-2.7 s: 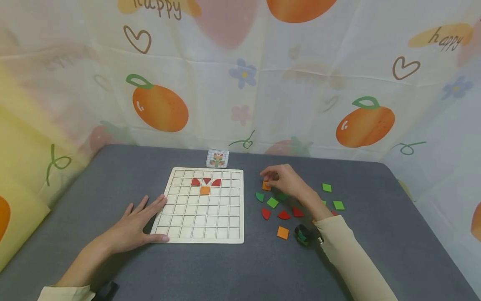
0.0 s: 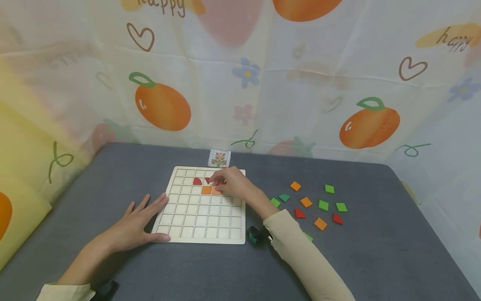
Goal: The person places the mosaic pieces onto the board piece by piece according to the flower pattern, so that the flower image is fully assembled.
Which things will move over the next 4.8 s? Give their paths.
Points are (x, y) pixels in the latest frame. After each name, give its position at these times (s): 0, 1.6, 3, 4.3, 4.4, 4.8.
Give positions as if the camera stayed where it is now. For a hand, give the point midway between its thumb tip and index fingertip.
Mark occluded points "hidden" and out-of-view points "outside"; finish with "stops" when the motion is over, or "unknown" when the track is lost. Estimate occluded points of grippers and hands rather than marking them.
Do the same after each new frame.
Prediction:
orange square tile: (295, 186) (295, 186) (295, 186) (268, 181) (264, 180) (252, 181)
right hand: (208, 185) (250, 182) (289, 183) (261, 174) (258, 174) (246, 175)

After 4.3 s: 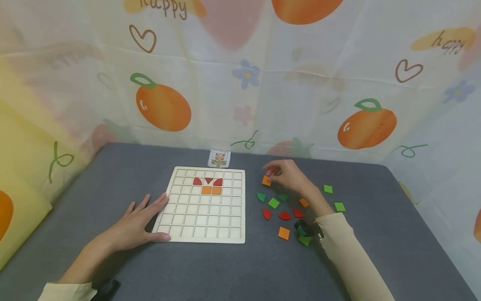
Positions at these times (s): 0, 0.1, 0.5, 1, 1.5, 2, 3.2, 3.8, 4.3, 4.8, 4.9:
orange square tile: (267, 181) (263, 180) (251, 181) (230, 182) (207, 184) (196, 189) stops
right hand: (261, 174) (257, 174) (245, 175) (224, 175) (201, 179) (189, 183) (193, 185) (219, 180) (243, 185) (272, 187) (277, 189)

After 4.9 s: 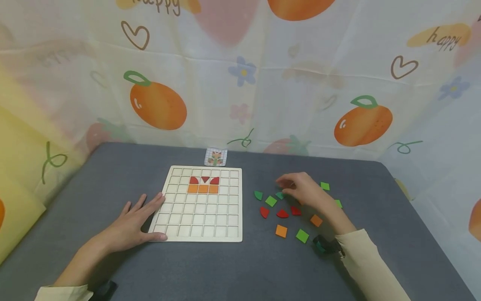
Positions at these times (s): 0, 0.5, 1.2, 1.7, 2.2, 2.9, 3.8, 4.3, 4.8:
orange square tile: (302, 199) (301, 200) (303, 198) (292, 196) (278, 189) (245, 190) (208, 196) (201, 198) (201, 199)
right hand: (274, 187) (292, 197) (295, 192) (285, 188) (271, 183) (237, 184) (200, 189) (193, 192) (194, 193)

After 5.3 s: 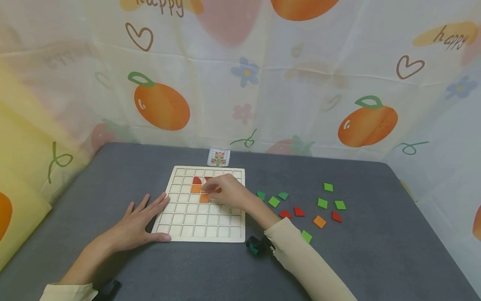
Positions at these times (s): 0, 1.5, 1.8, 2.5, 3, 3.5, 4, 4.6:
dark green quarter-circle tile: (261, 195) (260, 197) (255, 192) (244, 190) (228, 195) (215, 200) stops
right hand: (201, 193) (253, 197) (249, 191) (236, 186) (220, 191) (207, 193) stops

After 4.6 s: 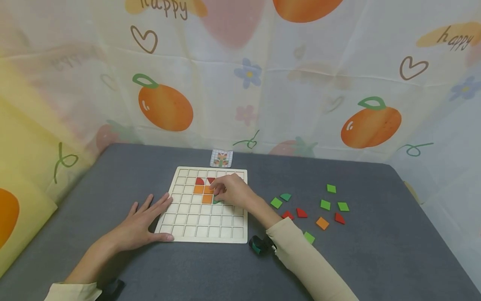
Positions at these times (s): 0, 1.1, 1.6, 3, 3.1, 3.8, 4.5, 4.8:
dark green quarter-circle tile: (286, 196) hidden (286, 196) (279, 191) (273, 190) (253, 187) (227, 189) (217, 191)
right hand: (208, 194) (248, 190) (276, 193) (272, 183) (266, 183) (246, 183) (219, 185) (208, 187)

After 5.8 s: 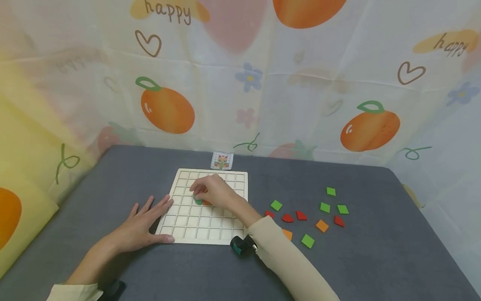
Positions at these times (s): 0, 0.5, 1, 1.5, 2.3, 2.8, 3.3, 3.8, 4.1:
right hand: (188, 195) (188, 195) (189, 194) (189, 194) (220, 193) (249, 190) (269, 197) (269, 203) (268, 199)

